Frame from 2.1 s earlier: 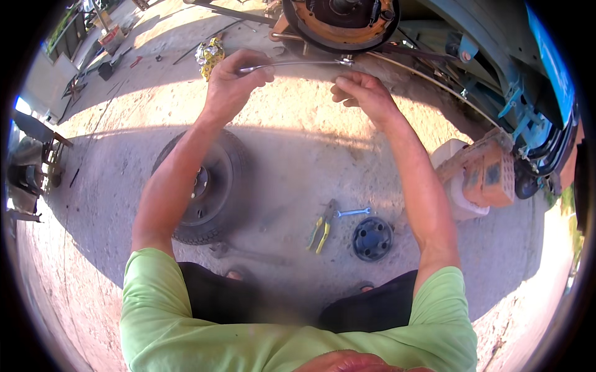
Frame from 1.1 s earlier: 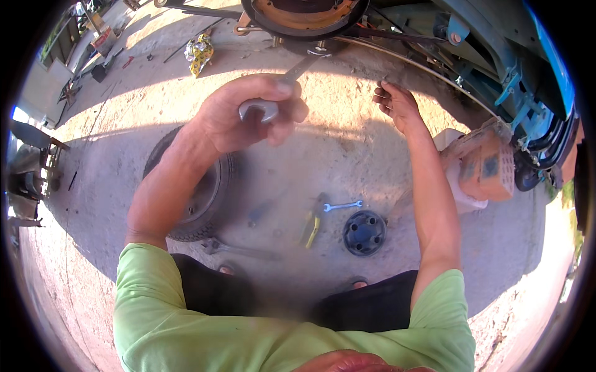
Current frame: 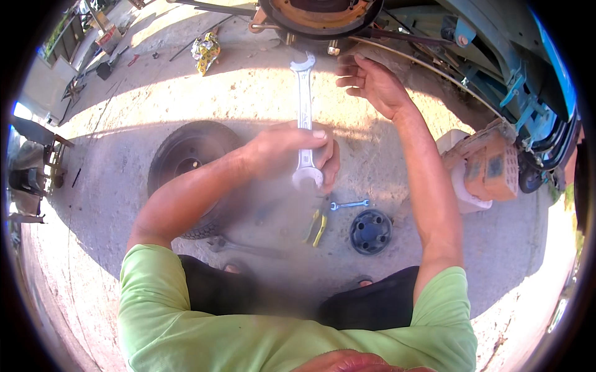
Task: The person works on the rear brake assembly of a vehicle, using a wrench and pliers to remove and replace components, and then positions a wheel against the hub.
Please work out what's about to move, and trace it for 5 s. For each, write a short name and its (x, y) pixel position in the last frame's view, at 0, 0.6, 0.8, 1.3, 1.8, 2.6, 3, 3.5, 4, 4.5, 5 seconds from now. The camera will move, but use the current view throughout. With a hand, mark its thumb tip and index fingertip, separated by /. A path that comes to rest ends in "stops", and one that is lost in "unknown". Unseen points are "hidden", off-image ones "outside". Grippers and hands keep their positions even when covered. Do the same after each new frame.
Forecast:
large silver open-end wrench: (304, 121) (276, 142) (272, 142) (276, 141) (277, 141) (277, 141) (289, 140) (290, 139) (267, 141) (272, 141) (293, 77)
left hand: (324, 132)/(314, 164) (286, 152)/(284, 163) (282, 150)/(281, 162) (285, 151)/(284, 166) (285, 151)/(284, 167) (285, 149)/(283, 168) (300, 149)/(298, 166) (299, 148)/(299, 163) (277, 147)/(273, 166) (278, 151)/(274, 170) (290, 92)/(287, 94)
right hand: (356, 55)/(341, 59) (332, 41)/(329, 50) (340, 44)/(327, 47) (340, 47)/(329, 47) (340, 45)/(326, 48) (341, 45)/(324, 48) (361, 47)/(358, 48) (378, 53)/(368, 52) (352, 46)/(343, 45) (342, 45)/(328, 57) (362, 44)/(342, 55)

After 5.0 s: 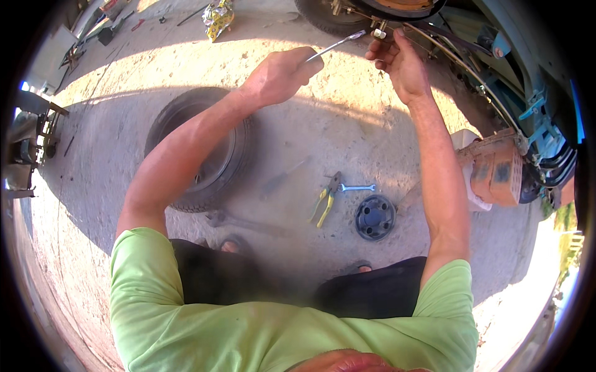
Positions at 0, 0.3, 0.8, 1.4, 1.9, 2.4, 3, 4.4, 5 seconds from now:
large silver open-end wrench: (324, 50) (330, 42) (337, 32) (367, 40) (399, 76) (301, 96) (280, 107) hidden hidden
small metal hex nut: (379, 33) (377, 34) (376, 33) (378, 35) (401, 27) (379, 34) (376, 27) hidden hidden
left hand: (320, 64)/(314, 67) (321, 53)/(312, 47) (327, 39)/(323, 34) (375, 50)/(371, 41) (418, 55)/(432, 87) (308, 104)/(309, 122) (290, 106)/(286, 122) (290, 7)/(292, 4) outside
right hand: (398, 31)/(375, 38) (392, 31)/(369, 38) (390, 32)/(371, 37) (401, 36)/(389, 30) (406, 45)/(394, 44) (366, 29)/(364, 35) (363, 32)/(365, 37) (473, 39)/(434, 19) (461, 28)/(446, 18)

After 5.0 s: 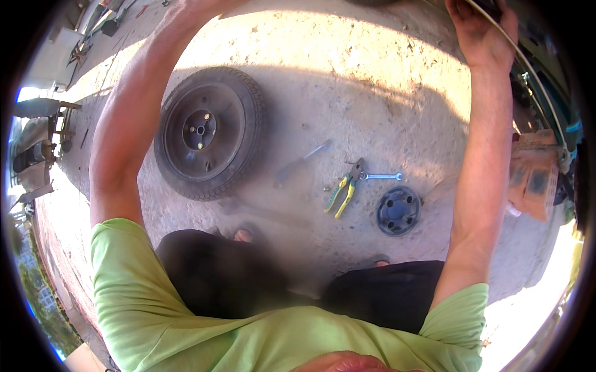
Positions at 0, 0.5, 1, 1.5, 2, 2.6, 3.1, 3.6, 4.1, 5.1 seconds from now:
large silver open-end wrench: hidden hidden hidden hidden hidden outside (378, 2) (370, 20) outside hidden
left hand: outside outside outside outside outside outside outside/(412, 5) (400, 20)/(398, 44) (262, 3)/outside outside
right hand: (508, 6)/outside (505, 3)/outside (508, 6)/outside (506, 2)/outside outside outside outside outside outside outside

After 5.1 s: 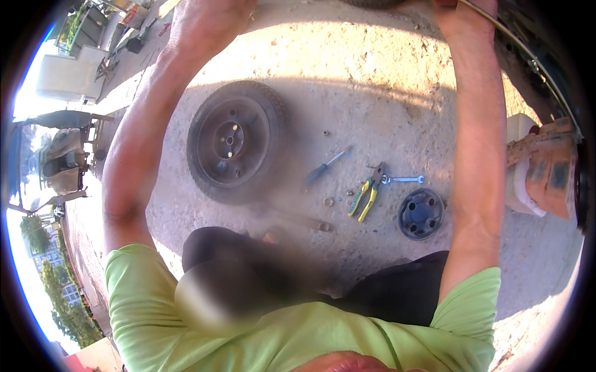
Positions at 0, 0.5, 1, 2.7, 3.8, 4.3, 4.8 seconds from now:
large silver open-end wrench: hidden hidden (364, 3) (265, 19) (362, 111) (365, 115) (361, 123)
left hand: outside outside (398, 0)/(407, 8) (254, 33)/(245, 37) (349, 122)/(339, 118) (355, 124)/(352, 117) (347, 128)/(347, 124)

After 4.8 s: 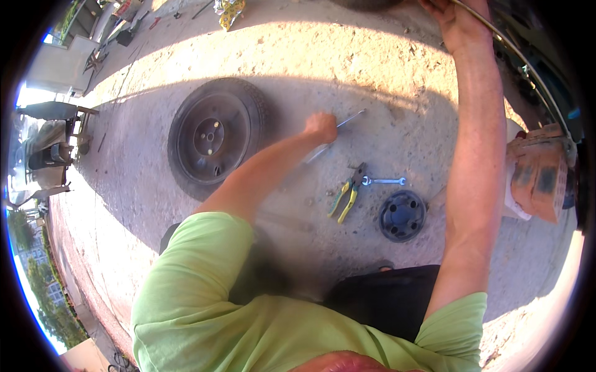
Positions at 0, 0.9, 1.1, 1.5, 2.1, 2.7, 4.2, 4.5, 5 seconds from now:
large silver open-end wrench: (341, 124) outside outside outside (326, 0) (323, 4) (268, 5) (240, 12) (343, 7)
left hand: (327, 128)/(327, 124) outside outside outside (344, 7)/(339, 12) (356, 15)/(350, 47) (238, 8)/(291, 10) (224, 14)/(231, 21) (371, 27)/(369, 31)

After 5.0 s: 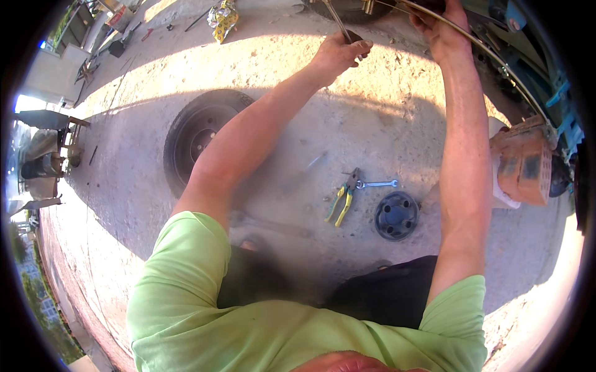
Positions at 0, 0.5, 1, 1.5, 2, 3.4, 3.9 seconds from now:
large silver open-end wrench: (339, 21) (260, 27) (349, 31) (260, 25) (355, 36) (279, 24) (326, 23)
left hand: (364, 41)/(362, 44) (252, 39)/(253, 52) (381, 47)/(384, 55) (257, 37)/(260, 43) (386, 50)/(389, 64) (284, 42)/(284, 49) (348, 43)/(342, 51)

